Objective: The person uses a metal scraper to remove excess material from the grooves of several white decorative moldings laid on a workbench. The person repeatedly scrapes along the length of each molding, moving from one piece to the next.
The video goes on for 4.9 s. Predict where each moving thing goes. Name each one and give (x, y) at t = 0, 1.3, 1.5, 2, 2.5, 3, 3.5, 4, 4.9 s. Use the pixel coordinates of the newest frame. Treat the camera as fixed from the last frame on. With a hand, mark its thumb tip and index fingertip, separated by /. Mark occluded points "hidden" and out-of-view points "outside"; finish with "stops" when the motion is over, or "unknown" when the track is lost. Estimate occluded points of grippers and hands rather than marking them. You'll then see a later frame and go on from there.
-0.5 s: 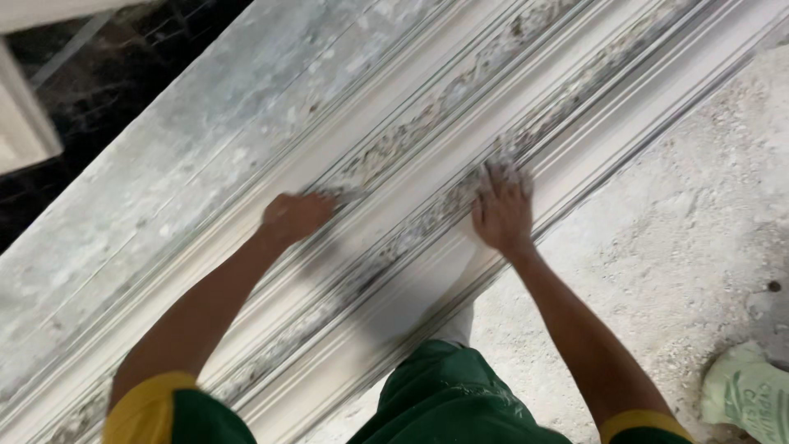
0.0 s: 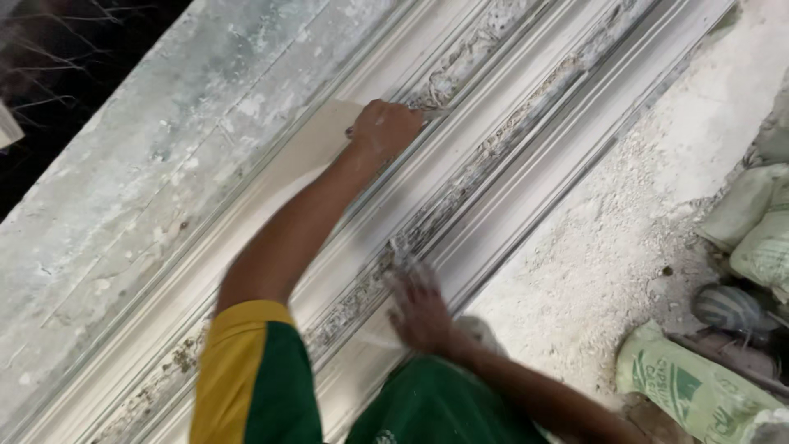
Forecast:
metal scraper: (417, 116) outside outside (549, 37) (469, 220) (388, 393) outside outside outside
left hand: (407, 129)/(408, 128) outside outside (561, 46)/(549, 29) (494, 247)/(466, 237) (418, 410)/(394, 404) outside outside outside
right hand: (386, 310)/(384, 275) (588, 47)/(592, 15) (596, 37)/outside (592, 27)/outside (539, 65)/(528, 35) (405, 297)/(395, 289) (305, 412)/(295, 408) (249, 427)/(214, 412) (269, 421)/(281, 374)

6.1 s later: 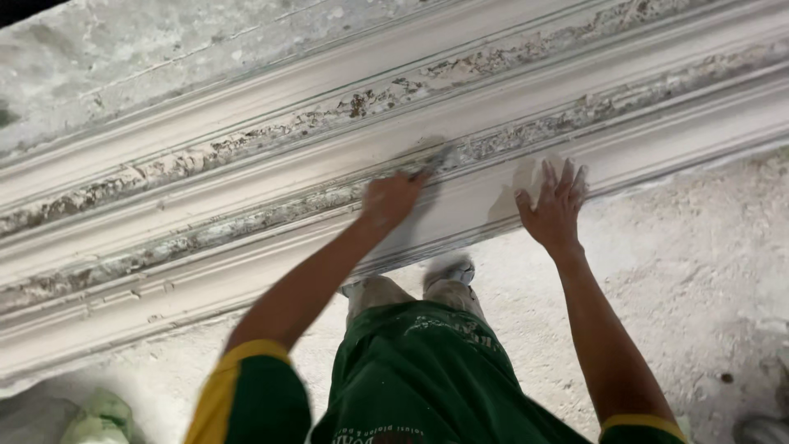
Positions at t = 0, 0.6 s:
left hand: (421, 180)/(405, 184) (415, 188)/(427, 169)
right hand: (512, 186)/(547, 151) (507, 170)/(536, 136)

